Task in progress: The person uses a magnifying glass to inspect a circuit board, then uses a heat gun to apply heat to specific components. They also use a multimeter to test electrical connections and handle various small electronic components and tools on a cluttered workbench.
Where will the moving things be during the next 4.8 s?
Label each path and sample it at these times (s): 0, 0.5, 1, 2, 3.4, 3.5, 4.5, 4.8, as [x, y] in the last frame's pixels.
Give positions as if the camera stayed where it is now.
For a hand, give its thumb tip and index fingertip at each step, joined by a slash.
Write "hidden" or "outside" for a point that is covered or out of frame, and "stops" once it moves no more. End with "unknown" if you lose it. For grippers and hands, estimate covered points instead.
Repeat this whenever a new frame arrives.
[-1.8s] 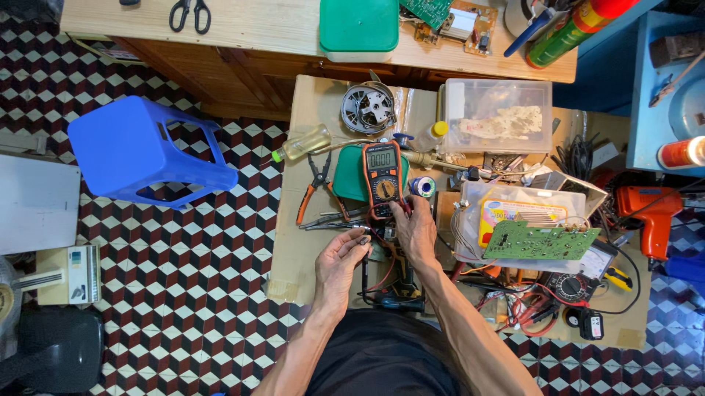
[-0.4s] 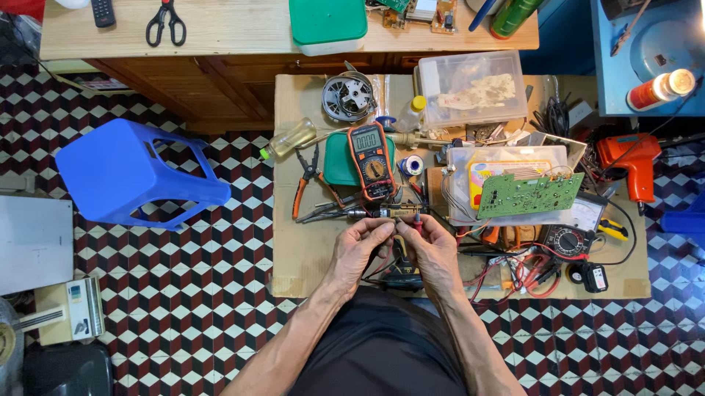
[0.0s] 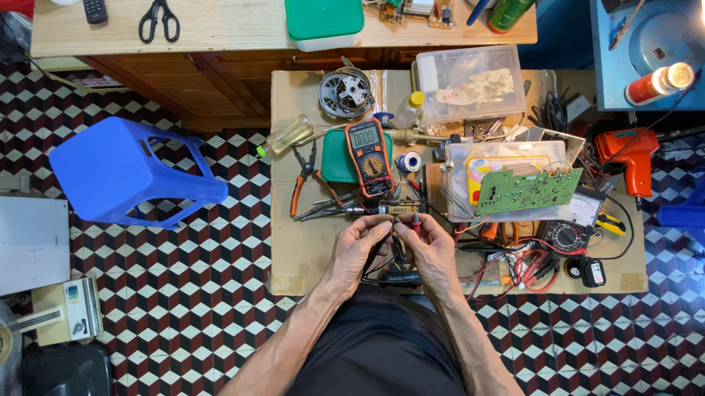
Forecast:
red multimeter probe: [416, 224] [413, 226] [399, 242] [399, 247] stops
black multimeter probe: [371, 253] [366, 234] [362, 239] [368, 243] stops

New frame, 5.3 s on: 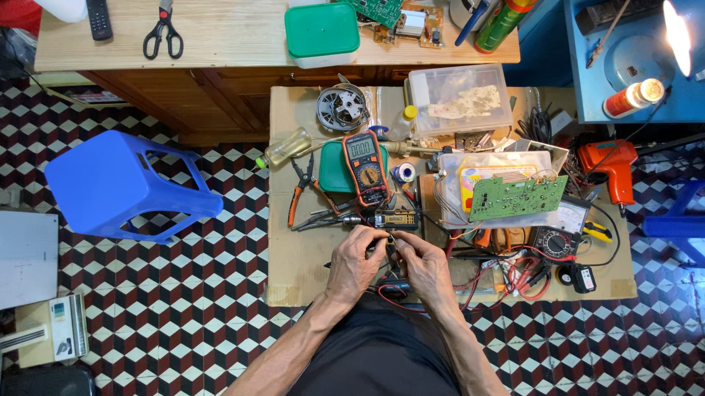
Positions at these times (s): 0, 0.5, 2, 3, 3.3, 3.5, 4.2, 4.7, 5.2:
small electronic component: [390, 236] [390, 236] [393, 238] [502, 184] [591, 148] [604, 117] [595, 88] [591, 90] [586, 92]
red multimeter probe: [397, 255] [397, 255] [399, 257] [556, 224] [578, 205] [591, 203] hidden hidden hidden
left hand: [384, 242]/[383, 235] [384, 243]/[384, 235] [386, 244]/[386, 237] [487, 205]/[482, 188] [588, 159]/[580, 147] [603, 123]/[597, 113] [591, 91]/[586, 85] [586, 95]/[583, 89] [577, 96]/[577, 93]
right hand: [401, 243]/[392, 234] [402, 244]/[392, 235] [404, 245]/[395, 236] [538, 205]/[528, 205] [600, 155]/[584, 152] [613, 125]/[600, 119] [602, 96]/[594, 89] [601, 95]/[594, 89] [596, 97]/[590, 93]

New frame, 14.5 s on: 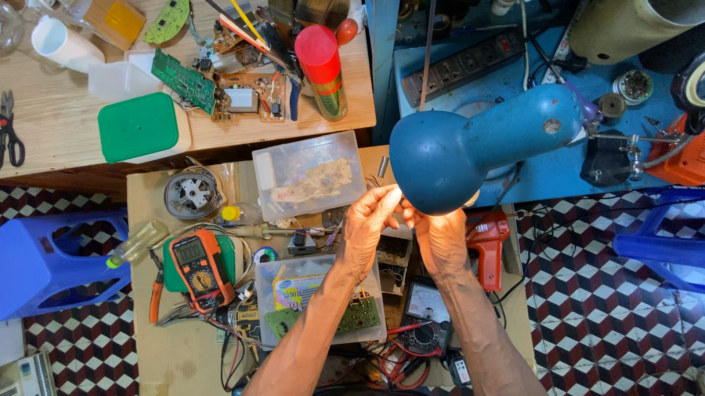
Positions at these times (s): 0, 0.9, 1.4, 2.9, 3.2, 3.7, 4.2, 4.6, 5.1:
small electronic component: hidden [399, 205] [397, 366] outside outside outside hidden hidden hidden
left hand: [394, 195]/[404, 194] [384, 208]/[396, 200] [381, 356]/[395, 353] outside outside outside outside outside outside
right hand: [420, 198]/[414, 193] [416, 231]/[405, 222] [411, 395]/[401, 379] outside outside outside outside outside outside

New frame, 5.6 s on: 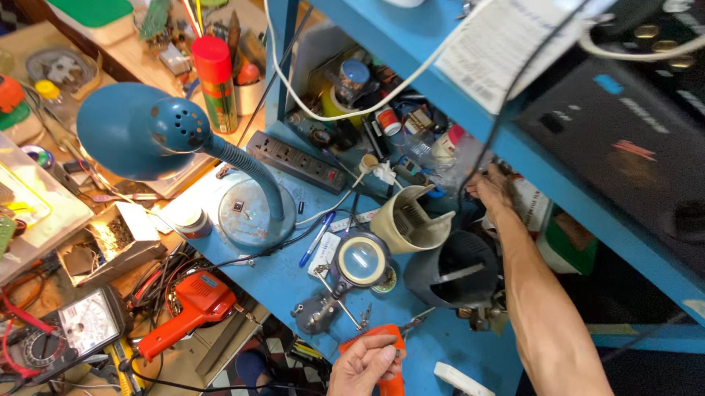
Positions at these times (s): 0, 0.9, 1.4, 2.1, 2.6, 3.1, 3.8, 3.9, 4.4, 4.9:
small electronic component: hidden hidden [380, 336] [393, 348] [392, 349] [392, 344] [387, 321] [386, 321] [402, 321] [414, 335]
white and red carton: [531, 206] [502, 212] [517, 222] [555, 249] [491, 248] [496, 271] [497, 255] stops
crumpled clear plastic bag: [454, 161] [438, 156] stops
left hand: [385, 352]/[390, 342] [371, 338]/[376, 330] [370, 337]/[374, 328] [386, 344]/[387, 336] [384, 344]/[387, 340] [384, 343]/[387, 338] [378, 330]/[379, 324] [377, 331]/[378, 325] [393, 325]/[395, 319] [404, 334]/[406, 328]
right hand: [469, 174]/[473, 174] [508, 199]/[530, 193] [527, 212]/[542, 216] [585, 235]/[585, 230] [492, 272]/[518, 242] [497, 301]/[508, 258] [497, 199]/[509, 195] [498, 198]/[507, 196] [541, 215]/[556, 211] [584, 287]/[610, 292]

